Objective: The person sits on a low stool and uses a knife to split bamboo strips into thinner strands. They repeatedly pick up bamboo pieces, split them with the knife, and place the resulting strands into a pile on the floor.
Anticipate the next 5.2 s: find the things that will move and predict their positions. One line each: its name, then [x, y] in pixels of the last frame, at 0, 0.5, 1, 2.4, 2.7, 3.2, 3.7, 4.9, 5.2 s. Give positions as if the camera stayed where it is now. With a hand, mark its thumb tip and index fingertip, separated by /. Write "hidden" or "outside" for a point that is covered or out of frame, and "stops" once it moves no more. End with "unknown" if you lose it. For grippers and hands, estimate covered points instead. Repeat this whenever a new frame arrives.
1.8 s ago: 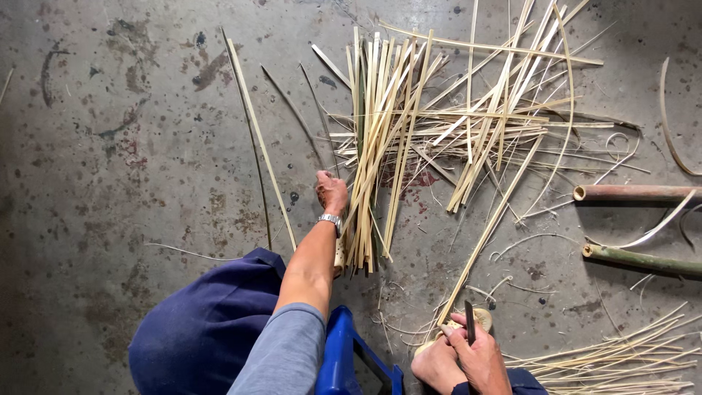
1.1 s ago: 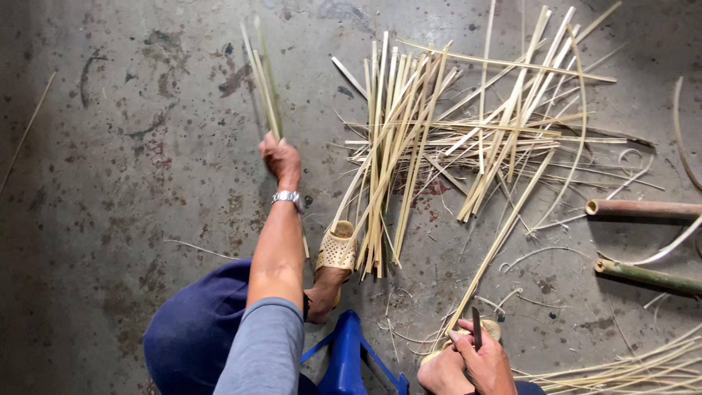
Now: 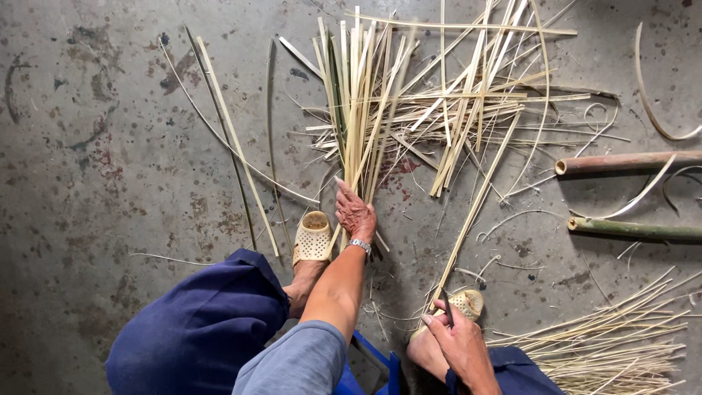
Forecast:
wooden-handled knife: [449, 314] [445, 310] [439, 313] [386, 234] [387, 225] [402, 258] [452, 260] [412, 229] [403, 222]
bundle of flat bamboo strips: [360, 132] [357, 137] [356, 137] [354, 135] [353, 136] [366, 152] [359, 133] [266, 138] [249, 140]
left hand: [371, 204]/[334, 180] [369, 203]/[338, 183] [365, 202]/[343, 182] [367, 198]/[361, 190] [365, 201]/[361, 193] [380, 202]/[378, 194] [364, 167]/[360, 168] [257, 224]/[252, 199] [253, 224]/[246, 207]
right hand: [427, 318]/[436, 303] [424, 317]/[434, 301] [419, 317]/[429, 301] [380, 197]/[383, 198] [380, 193]/[385, 194] [386, 224]/[386, 221] [439, 224]/[437, 228] [382, 196]/[395, 192] [383, 192]/[386, 197]

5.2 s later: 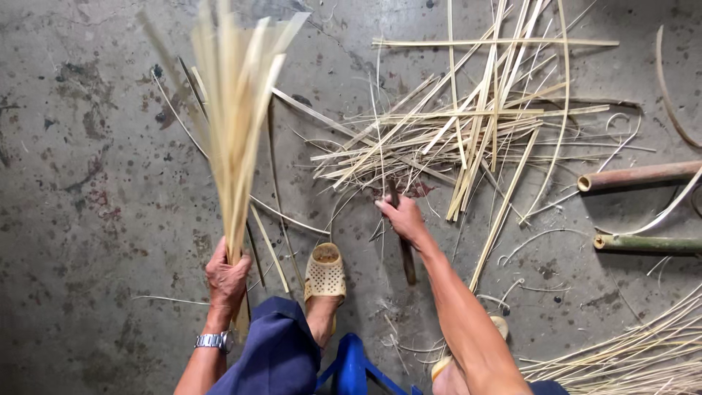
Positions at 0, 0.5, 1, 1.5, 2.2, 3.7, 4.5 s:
wooden-handled knife: [401, 233] [427, 230] [439, 199] [455, 197] [569, 181] [432, 284] [433, 327]
bundle of flat bamboo strips: [235, 165] [226, 193] stops
fine bamboo strand: [377, 132] [398, 229] [401, 202] [408, 219] [437, 211] [392, 224] [388, 213]
left hand: [247, 251]/[236, 233] [361, 265]/[373, 247] [349, 254]/[361, 259] [354, 281]/[356, 284] [322, 271]/[324, 269] [363, 242]/[363, 240] [355, 240]/[358, 237]
right hand: [379, 203]/[382, 207] [414, 192]/[414, 194] [430, 156]/[436, 164] [456, 152]/[458, 155] [590, 129]/[585, 137] [407, 250]/[406, 204] [429, 253]/[395, 272]

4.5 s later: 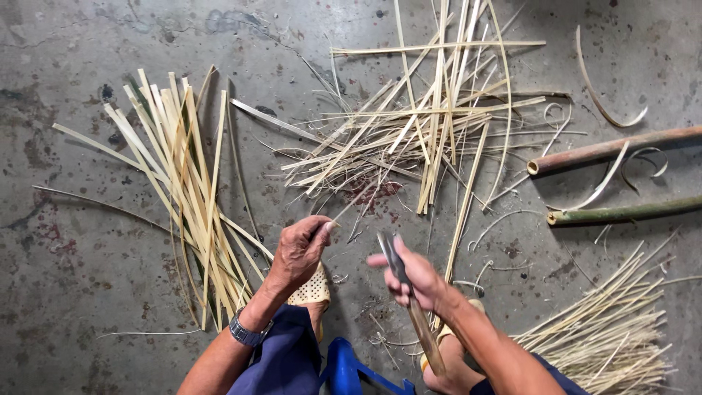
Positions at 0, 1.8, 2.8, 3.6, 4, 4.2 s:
wooden-handled knife: [411, 304] [526, 268] [498, 311] [498, 245] [505, 284] [500, 284]
loose heap of bamboo scraps: [411, 129] [411, 129] [411, 129] [411, 129] [457, 71] [465, 56]
left hand: [329, 228]/[332, 225] [483, 56]/outside [301, 254]/[325, 216] [350, 139]/[334, 84] [337, 122]/[332, 82] [336, 94]/[344, 77]
right hand: [401, 234]/[368, 258] [505, 222]/[501, 213] [515, 286]/[512, 294] [485, 239]/[484, 224] [491, 258]/[488, 250] [487, 259]/[483, 251]

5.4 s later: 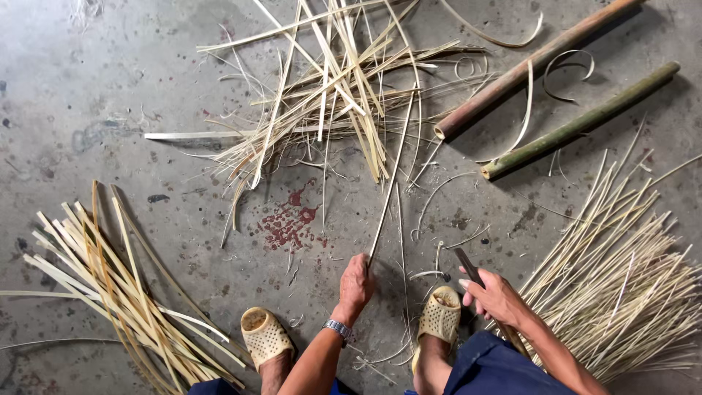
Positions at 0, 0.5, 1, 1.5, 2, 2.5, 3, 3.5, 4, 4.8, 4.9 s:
wooden-handled knife: [491, 304] [529, 249] [646, 323] outside outside outside outside outside outside outside outside
long thick bamboo strip: [392, 187] [406, 252] [575, 219] [395, 325] outside outside outside outside outside outside outside
left hand: [369, 269]/[368, 260] [398, 304]/[401, 299] [406, 336]/[419, 328] outside outside outside outside outside outside outside outside
right hand: [466, 284]/[466, 275] [503, 219]/[504, 220] [631, 296]/[599, 275] outside/[383, 391] outside outside outside outside outside outside outside

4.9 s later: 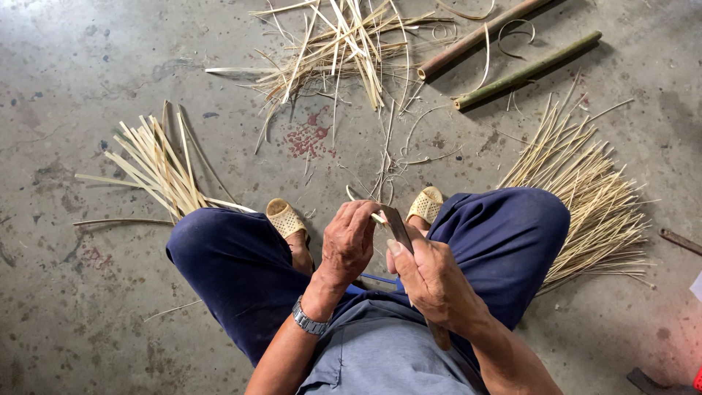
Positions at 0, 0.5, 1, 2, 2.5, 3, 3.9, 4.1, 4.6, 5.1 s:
wooden-handled knife: [417, 276] [409, 274] [405, 274] [397, 248] [404, 264] [391, 259] [386, 245] [387, 245] [388, 248] [391, 256]
long thick bamboo strip: [376, 217] [370, 217] [365, 215] [362, 193] [366, 209] [357, 218] [354, 218] [355, 218] [356, 219] [361, 223]
left hand: [372, 220]/[377, 206] [367, 218]/[370, 204] [363, 216]/[366, 202] [360, 195]/[362, 185] [364, 211]/[372, 192] [359, 221]/[365, 204] [358, 226]/[363, 204] [358, 226]/[364, 203] [357, 226]/[364, 204] [360, 229]/[366, 212]
right hand: [395, 247]/[392, 251] [385, 249]/[374, 221] [378, 249]/[370, 211] [370, 220]/[368, 180] [377, 240]/[372, 202] [369, 244]/[365, 207] [365, 241]/[357, 206] [365, 239]/[359, 204] [367, 241]/[360, 203] [367, 245]/[366, 224]

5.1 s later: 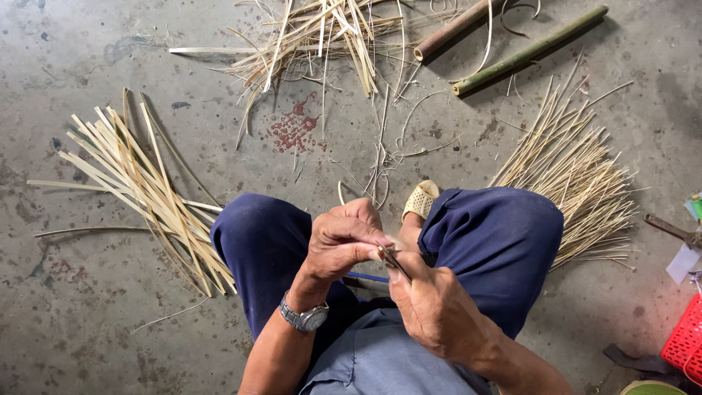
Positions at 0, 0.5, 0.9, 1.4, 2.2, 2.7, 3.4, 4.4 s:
wooden-handled knife: [419, 292] [446, 309] [452, 316] [450, 309] [438, 284] [428, 276] [452, 248] [388, 211]
long thick bamboo strip: [382, 252] [395, 260] [397, 263] [392, 252] [394, 219] [393, 218] [408, 194] [388, 160]
left hand: [381, 260]/[386, 239] [393, 263]/[392, 254] [396, 265]/[393, 257] [392, 255]/[389, 249] [384, 221]/[389, 174] [402, 210]/[376, 159] [373, 176]/[351, 153] [388, 170]/[389, 144]
right hand: [389, 278]/[388, 254] [407, 290]/[408, 271] [403, 287]/[402, 262] [402, 281]/[404, 269] [405, 249]/[408, 220] [403, 234]/[388, 214] [442, 199]/[425, 178] [372, 160]/[372, 171]

